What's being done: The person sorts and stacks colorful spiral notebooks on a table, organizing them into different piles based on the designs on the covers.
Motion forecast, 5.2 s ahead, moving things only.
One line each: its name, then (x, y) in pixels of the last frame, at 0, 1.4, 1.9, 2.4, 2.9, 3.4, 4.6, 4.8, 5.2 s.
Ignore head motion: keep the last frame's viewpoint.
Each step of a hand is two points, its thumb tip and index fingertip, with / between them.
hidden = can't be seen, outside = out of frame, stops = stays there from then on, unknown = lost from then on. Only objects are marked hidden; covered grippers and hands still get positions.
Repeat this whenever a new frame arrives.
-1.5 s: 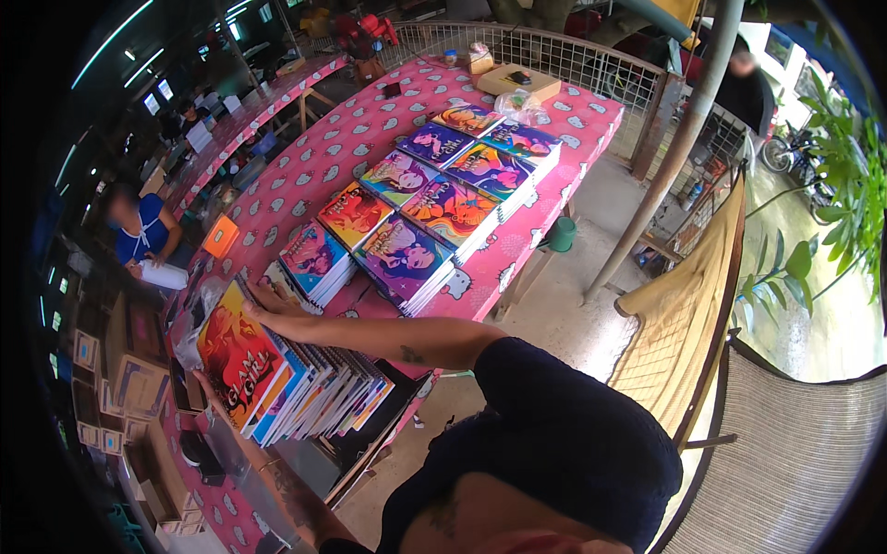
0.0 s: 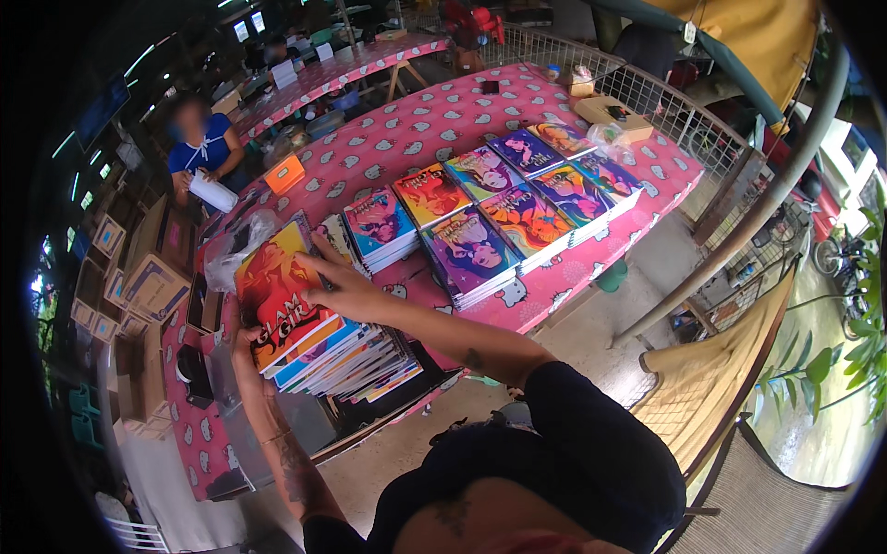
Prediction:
dark purple spiral notebook: (525, 151) (490, 170) (508, 164) (127, 294) (276, 291) (287, 299) (302, 272) (302, 272) hidden
orange and cream spiral notebook: (563, 137) (568, 126) (547, 93) (265, 189) hidden hidden hidden hidden hidden
teal, purple and yellow spiral notebook: (572, 194) (572, 194) (572, 194) (572, 194) (572, 194) (572, 194) (567, 176) (342, 364) (280, 308)
blue and teal spiral notebook: (607, 173) (607, 173) (607, 173) (607, 173) (607, 173) (607, 173) (574, 125) (447, 122) hidden
left hand: (256, 331)/(242, 297) (478, 190)/(470, 192) (459, 200)/(441, 171) (144, 337)/(138, 316) (250, 312)/(220, 295) (372, 330)/(320, 312) (462, 187)/(449, 173) (198, 296)/(187, 266) (276, 255)/(258, 232)
right hand: (302, 300)/(296, 256) (546, 154)/(550, 138) (552, 119)/(548, 112) (324, 216)/(290, 200) (295, 233)/(287, 216) (261, 260)/(276, 240) (591, 139)/(583, 111) (489, 142)/(470, 101) (355, 238)/(354, 199)

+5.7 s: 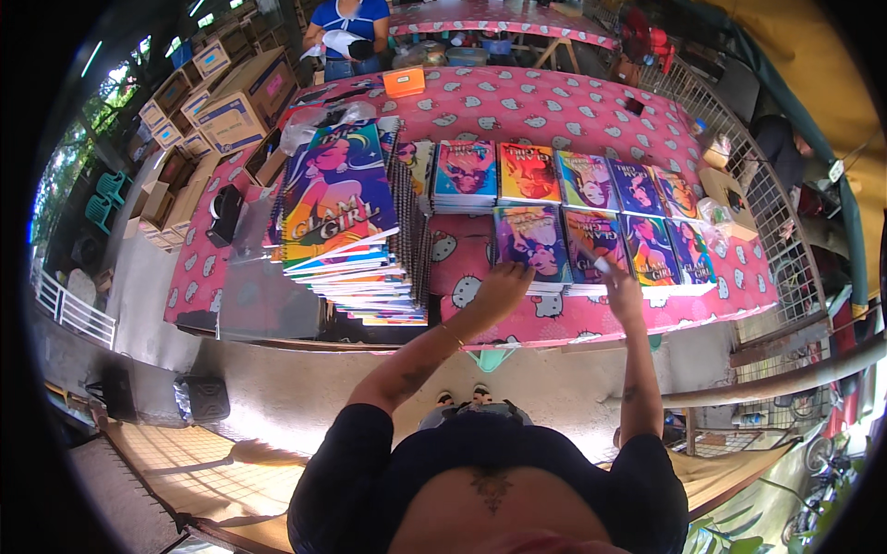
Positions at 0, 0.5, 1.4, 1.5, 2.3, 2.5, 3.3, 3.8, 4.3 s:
violet and pink spiral notebook: (531, 242) (316, 236) (344, 201) (344, 201) hidden hidden hidden hidden hidden
orange and magenta spiral notebook: (596, 247) (428, 97) hidden hidden hidden hidden hidden hidden hidden
light blue and pink spiral notebook: (466, 170) (454, 147) (411, 70) (342, 100) (384, 166) (384, 166) (384, 166) hidden hidden
cream and dark green spiral notebook: (414, 163) hidden hidden hidden (312, 166) (325, 167) (325, 167) hidden hidden
red and yellow spiral notebook: (528, 173) (528, 173) (528, 173) (528, 173) (528, 173) (528, 173) (585, 122) (251, 185) (327, 174)
lime and lavender spiral notebook: (588, 180) (588, 180) (588, 180) (588, 180) (588, 180) (588, 180) (641, 91) (350, 161) (389, 141)
left hand: (524, 285)/(538, 258) (243, 108)/(230, 99) (372, 188)/(371, 182) (371, 178)/(370, 171) (262, 198)/(251, 187) (446, 286)/(429, 241) (571, 186)/(586, 169) (190, 80)/(206, 35) (249, 156)/(275, 152)
right hand: (611, 276)/(613, 263) (429, 167)/(426, 124) (451, 103)/(454, 91) (374, 168)/(371, 147) (562, 189)/(566, 180) (595, 191)/(610, 183) (652, 116)/(655, 96) (389, 168)/(383, 117) (399, 110)/(419, 102)

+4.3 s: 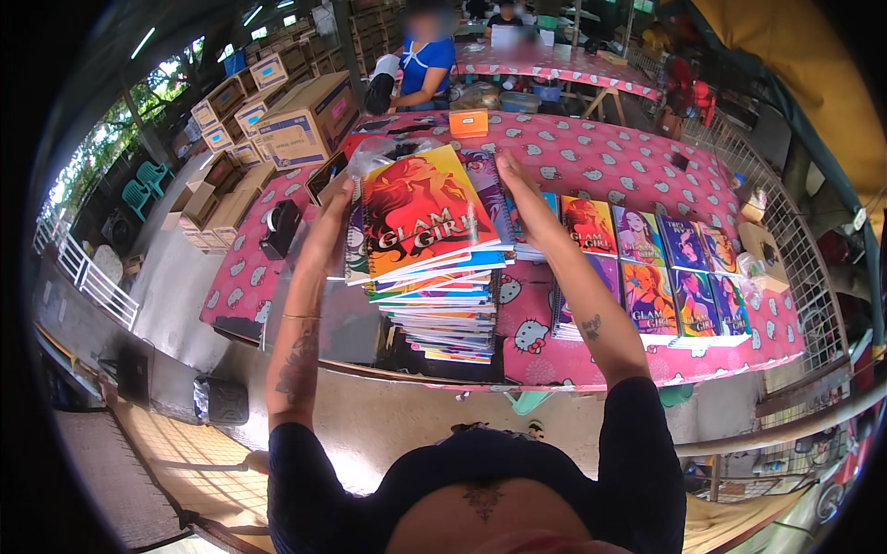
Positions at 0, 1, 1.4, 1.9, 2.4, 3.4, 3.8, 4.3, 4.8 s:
left hand: (343, 180)/(364, 180) (479, 306)/(434, 263) (482, 307)/(446, 264) (320, 213)/(353, 204) (345, 194)/(387, 198) (361, 269)/(331, 227) (630, 246)/(620, 232) (631, 243)/(620, 229) (666, 242)/(657, 232)
right hand: (500, 160)/(508, 153) (479, 144)/(458, 155) (472, 143)/(447, 158) (528, 188)/(505, 164) (527, 170)/(507, 164) (607, 228)/(610, 222) (668, 242)/(675, 234) (688, 247)/(699, 238) (731, 263)/(739, 256)

